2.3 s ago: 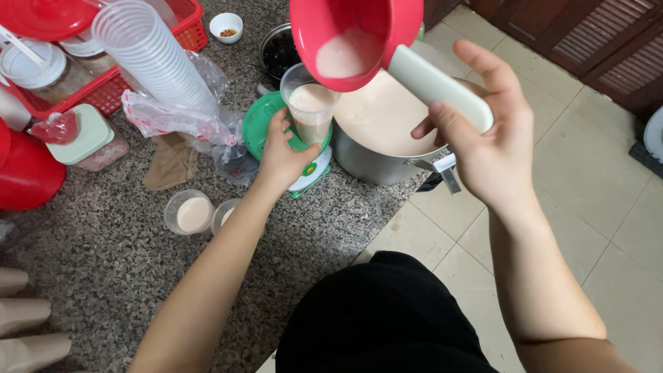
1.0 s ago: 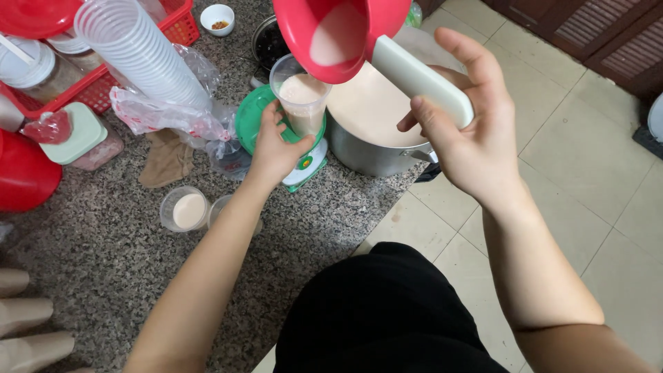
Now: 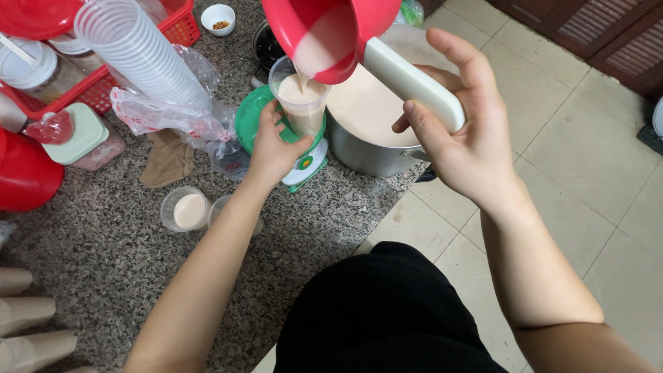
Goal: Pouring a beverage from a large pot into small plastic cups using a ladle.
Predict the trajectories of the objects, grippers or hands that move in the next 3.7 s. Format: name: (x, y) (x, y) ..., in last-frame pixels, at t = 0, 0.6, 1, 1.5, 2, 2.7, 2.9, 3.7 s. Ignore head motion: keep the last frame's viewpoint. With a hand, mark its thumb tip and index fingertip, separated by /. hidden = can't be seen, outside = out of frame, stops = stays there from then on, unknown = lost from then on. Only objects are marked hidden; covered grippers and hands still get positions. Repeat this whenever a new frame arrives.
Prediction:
red ladle with pale handle: (347, 36) (406, 41) (405, 69) (393, 79) (396, 73) (384, 70) (372, 77) (344, 93)
clear plastic cup: (300, 97) (298, 93) (298, 81) (345, 71) (349, 77) (280, 207) (207, 269) (169, 273)
left hand: (312, 137)/(276, 98) (317, 114)/(250, 71) (323, 93)/(265, 60) (344, 105)/(308, 47) (352, 109)/(304, 62) (298, 198)/(242, 195) (229, 248)/(162, 269) (217, 263)/(146, 262)
right hand: (408, 106)/(438, 41) (484, 81)/(466, 65) (469, 102)/(456, 85) (461, 112)/(441, 94) (471, 106)/(447, 90) (442, 94)/(424, 80) (422, 101)/(411, 84) (401, 126)/(395, 108)

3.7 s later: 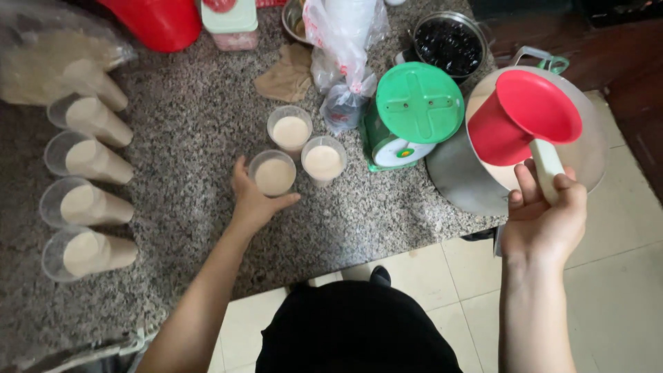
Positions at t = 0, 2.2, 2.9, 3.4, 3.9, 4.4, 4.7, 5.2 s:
red ladle with pale handle: (523, 122) (535, 137) (565, 130) (654, 68) (631, 59) (641, 54) stops
clear plastic cup: hidden hidden (470, 76) (474, 86) (472, 93) (467, 91) stops
right hand: (563, 180)/(560, 162) (516, 171)/(532, 154) (639, 184)/(631, 172) outside outside outside outside outside

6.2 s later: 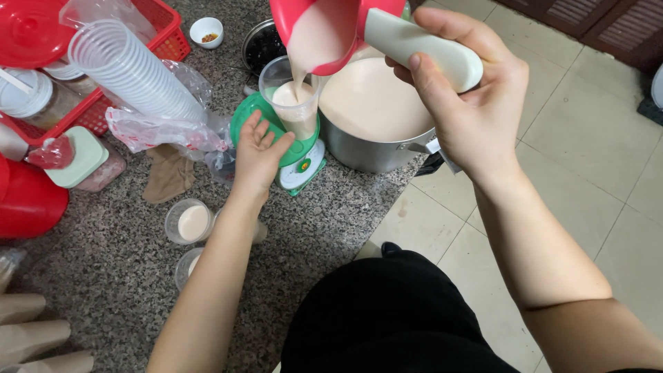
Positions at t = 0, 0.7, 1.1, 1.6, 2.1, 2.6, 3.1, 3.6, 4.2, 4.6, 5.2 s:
red ladle with pale handle: (347, 26) (344, 27) (343, 27) (387, 35) (380, 84) (354, 92) (350, 96) (369, 78) (385, 68) (386, 58) outside
clear plastic cup: (293, 98) (293, 98) (293, 98) (291, 97) (273, 99) (257, 275) (247, 288) (255, 271) stops
clear plastic cup: hidden hidden hidden hidden hidden hidden hidden hidden (126, 39) (197, 53) (306, 75)
left hand: (291, 135)/(258, 112) (293, 134)/(259, 111) (294, 134)/(259, 111) (309, 117)/(242, 77) (297, 112)/(211, 57) (276, 265)/(197, 276) (273, 279)/(199, 297) (233, 148)/(153, 130) (146, 39)/(68, 35) unknown
right hand: (418, 57)/(422, 14) (411, 58)/(416, 15) (414, 55)/(419, 11) (493, 53)/(488, 30) (439, 94)/(446, 85) (397, 95)/(407, 94) (392, 95)/(406, 99) (413, 88)/(427, 84) (426, 81)/(442, 78) (434, 85)/(450, 81) (456, 77)/(485, 55)

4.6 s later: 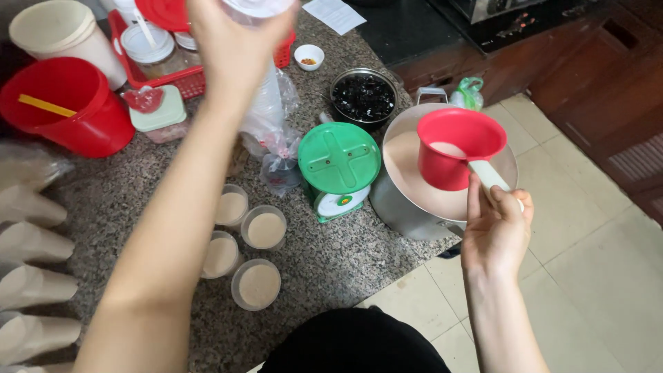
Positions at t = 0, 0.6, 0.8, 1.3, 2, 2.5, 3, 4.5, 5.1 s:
red ladle with pale handle: (460, 149) (486, 94) (464, 94) (445, 97) (427, 100) (476, 160) (449, 177) (456, 141) (456, 143)
clear plastic cup: (293, 79) (379, 132) (379, 134) (378, 137) (374, 145) (366, 143) stops
right hand: (496, 190)/(512, 192) (527, 196)/(561, 189) (507, 194)/(531, 192) (485, 196)/(500, 201) (483, 204)/(496, 214) (525, 192)/(538, 185) (493, 193)/(505, 181) (509, 168)/(541, 167) (507, 171)/(540, 167)

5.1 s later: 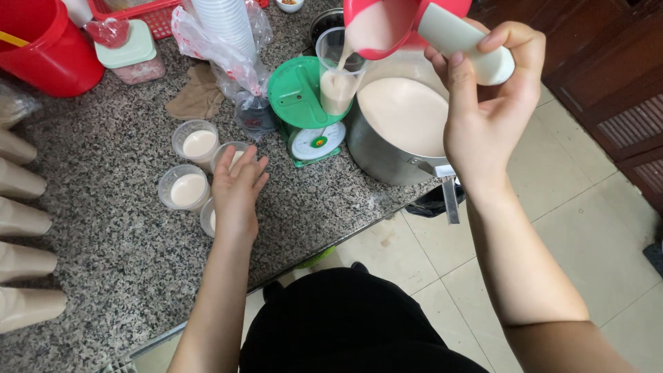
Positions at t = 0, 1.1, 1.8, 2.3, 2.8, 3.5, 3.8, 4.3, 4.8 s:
red ladle with pale handle: (408, 21) (397, 24) (386, 26) (377, 27) (433, 57) (431, 85) (452, 29) (411, 22) (397, 31)
left hand: (251, 162)/(232, 148) (250, 164)/(236, 152) (253, 166)/(240, 153) (257, 164)/(245, 153) (262, 166)/(250, 155) stops
right hand: (459, 52)/(489, 42) (444, 56)/(468, 54) (429, 68)/(451, 63) (423, 82)/(438, 89) (498, 85)/(520, 75) (495, 101)/(514, 93) (540, 51)/(571, 43) (483, 37)/(513, 33) (460, 44)/(488, 36)

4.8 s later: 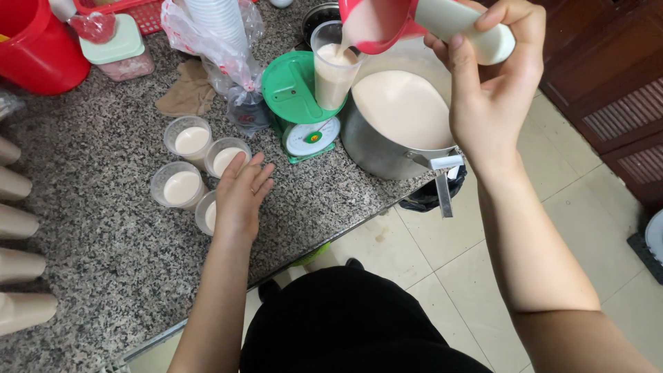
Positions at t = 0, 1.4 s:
red ladle with pale handle: (394, 19) (442, 36)
left hand: (253, 167)/(242, 155) (291, 139)/(269, 120)
right hand: (457, 31)/(485, 22) (529, 74)/(531, 85)

